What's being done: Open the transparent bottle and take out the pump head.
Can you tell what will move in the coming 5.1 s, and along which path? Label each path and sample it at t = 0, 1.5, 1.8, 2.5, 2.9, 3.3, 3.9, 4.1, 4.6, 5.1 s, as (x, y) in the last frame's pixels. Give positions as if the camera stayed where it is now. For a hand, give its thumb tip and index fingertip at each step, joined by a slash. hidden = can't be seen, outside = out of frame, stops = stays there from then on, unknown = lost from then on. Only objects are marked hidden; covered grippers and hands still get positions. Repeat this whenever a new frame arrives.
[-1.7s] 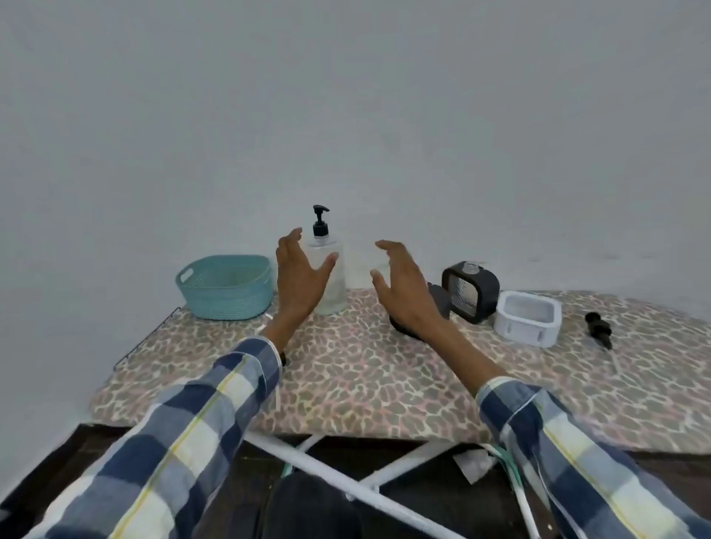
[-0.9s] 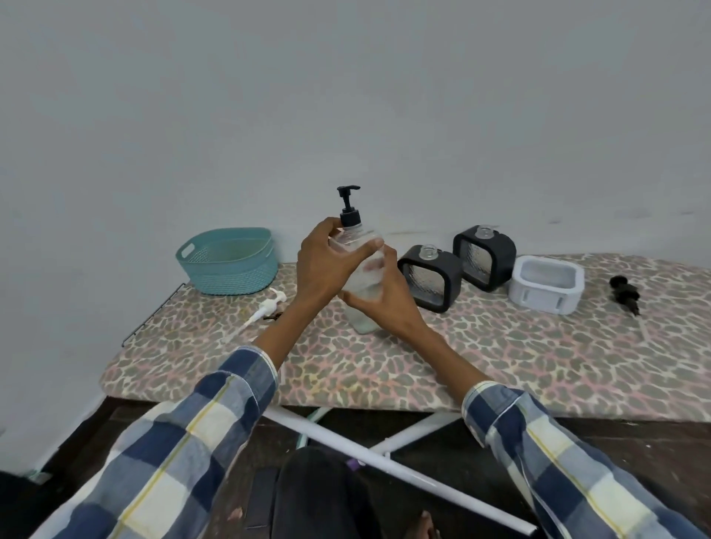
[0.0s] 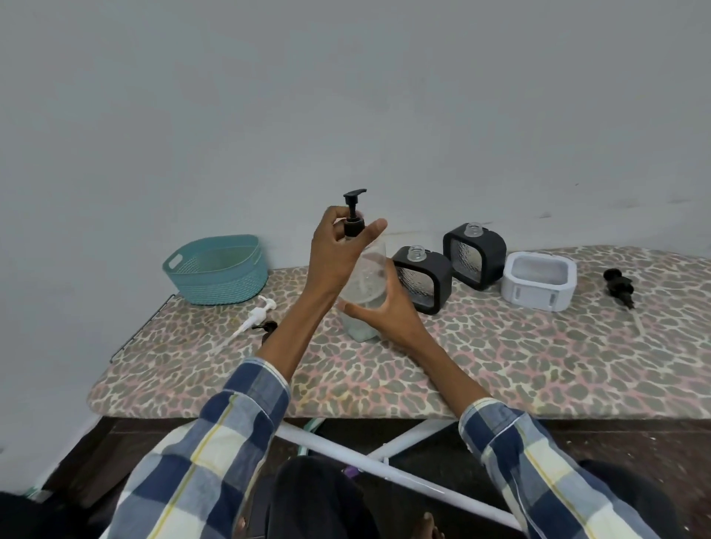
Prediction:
transparent plastic bottle: (363, 284) (365, 287) (363, 285) (361, 290) (364, 287) (370, 286) (378, 288) (375, 287) (363, 288) (362, 286)
black pump head with long tube: (353, 219) (352, 213) (349, 219) (340, 215) (364, 141) (405, 136) (418, 127) (412, 114) (438, 91) (281, 218)
left hand: (381, 221)/(362, 219) (362, 218)/(337, 224) (383, 259)/(350, 233) (384, 257)/(355, 243) (391, 262)/(365, 245) (400, 266)/(373, 242) (412, 269)/(384, 241) (406, 267)/(379, 240) (386, 274)/(359, 233) (288, 212)/(309, 221)
right hand: (338, 302)/(366, 254) (340, 304)/(365, 261) (351, 317)/(371, 267) (342, 232)/(345, 228) (363, 147)/(364, 148) (404, 136)/(401, 149) (413, 133)/(414, 130) (407, 122)/(410, 118) (460, 75)/(440, 107) (301, 202)/(332, 204)

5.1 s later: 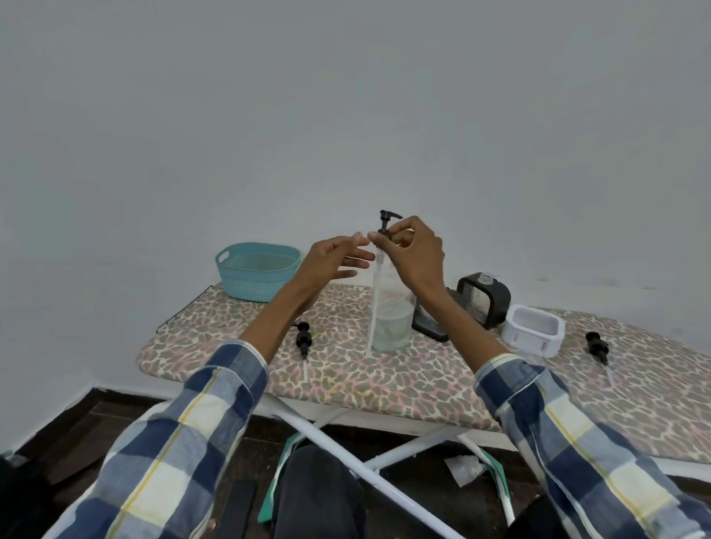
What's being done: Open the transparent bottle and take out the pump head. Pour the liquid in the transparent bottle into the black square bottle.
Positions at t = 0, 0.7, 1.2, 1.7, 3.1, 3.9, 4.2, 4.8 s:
black pump head with long tube: (382, 239) (340, 291) (350, 303) (401, 334) stops
black square bottle: (433, 318) (433, 318) (433, 318) (433, 318) (469, 309) (475, 317) (480, 318) (473, 316)
left hand: (358, 235)/(368, 245) (347, 281)/(339, 301) (348, 304)/(342, 314) (364, 271)/(379, 294) (408, 315)/(401, 286) (411, 323)/(406, 295) (409, 324)/(405, 297) (410, 325)/(404, 301)
right hand: (371, 230)/(390, 236) (375, 282)/(402, 253) (395, 311)/(425, 278) (439, 313)/(469, 293) (456, 309)/(469, 294) (462, 316)/(479, 301) (463, 317)/(480, 304) (446, 330)/(474, 318)

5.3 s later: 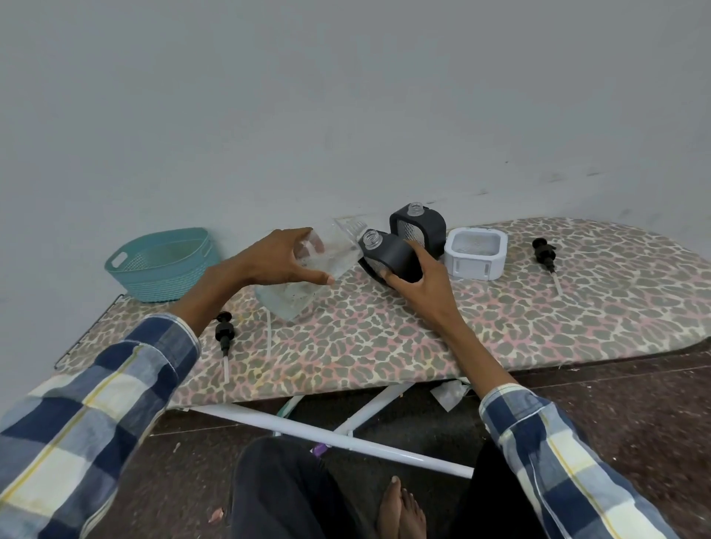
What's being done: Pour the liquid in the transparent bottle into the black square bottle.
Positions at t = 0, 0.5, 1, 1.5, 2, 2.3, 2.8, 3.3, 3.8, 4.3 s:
transparent plastic bottle: (310, 270) (319, 271) (318, 271) (313, 269) (305, 263) (301, 267) (313, 257) (315, 250) stops
black square bottle: (390, 259) (400, 257) (401, 254) (400, 258) (380, 266) (380, 277) (388, 275) stops
left hand: (334, 277)/(322, 254) (341, 282)/(332, 256) (342, 280)/(333, 258) (337, 280)/(333, 256) (328, 277)/(319, 250) (322, 286)/(316, 256) (331, 283)/(318, 244) (326, 281)/(317, 233) (323, 279)/(318, 231) (319, 275)/(318, 226)
right hand: (383, 269)/(394, 239) (395, 266)/(410, 234) (395, 264)/(411, 234) (395, 266)/(411, 236) (395, 261)/(394, 256) (401, 261)/(387, 251) (406, 261)/(396, 261) stops

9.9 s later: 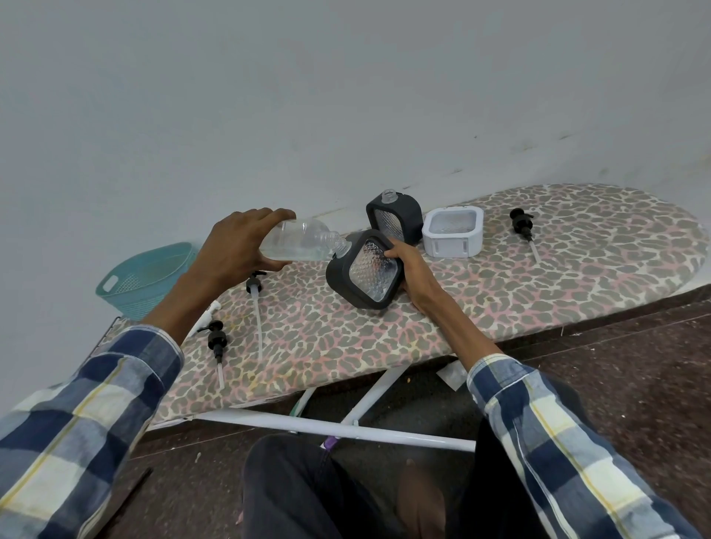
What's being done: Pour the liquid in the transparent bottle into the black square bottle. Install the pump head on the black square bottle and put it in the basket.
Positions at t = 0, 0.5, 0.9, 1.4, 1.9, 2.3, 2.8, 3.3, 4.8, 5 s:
transparent plastic bottle: (293, 241) (293, 241) (294, 241) (294, 240) (298, 241) (302, 228) (294, 225) (302, 243) stops
black square bottle: (364, 269) (365, 269) (365, 270) (366, 270) (367, 266) (371, 252) (363, 247) (362, 253) (412, 263) (416, 264)
left hand: (287, 260)/(289, 214) (285, 260)/(288, 214) (286, 261)/(288, 214) (285, 259)/(287, 213) (301, 266)/(292, 220) (325, 254)/(297, 221) (321, 221)/(292, 213) (327, 239)/(299, 231) (404, 276)/(387, 258) (407, 276)/(390, 258)
right hand: (385, 250)/(365, 246) (386, 252)/(365, 245) (384, 252)/(364, 245) (386, 250)/(365, 245) (388, 250)/(370, 245) (392, 242)/(379, 227) (380, 250)/(382, 240) (378, 260)/(381, 245) (513, 209)/(507, 216) (522, 220)/(524, 210)

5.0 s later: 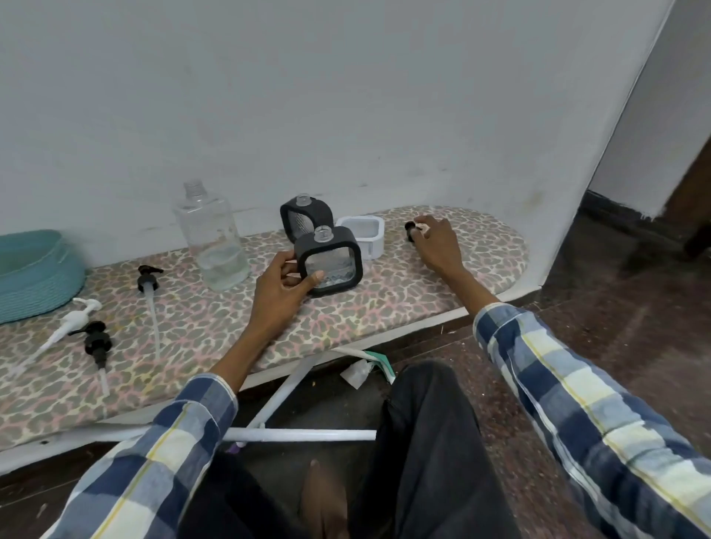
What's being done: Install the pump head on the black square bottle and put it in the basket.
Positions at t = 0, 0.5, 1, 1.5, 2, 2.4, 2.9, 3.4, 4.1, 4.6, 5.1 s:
black square bottle: (329, 261) (295, 263) (275, 267) (275, 265) (274, 267) stops
black pump head with short tube: (412, 232) (401, 228) (302, 182) (284, 195) (263, 229) stops
left hand: (321, 271)/(305, 255) (287, 269)/(269, 255) (264, 269)/(251, 255) (262, 269)/(250, 251) (262, 269)/(250, 253) (263, 273)/(250, 261) (262, 272)/(249, 261) (262, 272)/(249, 260) (261, 273)/(248, 256) (260, 273)/(248, 256) (262, 275)/(249, 262)
right hand: (414, 229)/(416, 222) (395, 227)/(405, 227) (308, 170)/(309, 165) (290, 189)/(289, 184) (265, 230)/(263, 224) (256, 243)/(272, 230) (262, 248)/(282, 236) (262, 244)/(273, 229) (262, 239)/(257, 232) (258, 244)/(263, 236) (253, 243)/(257, 238)

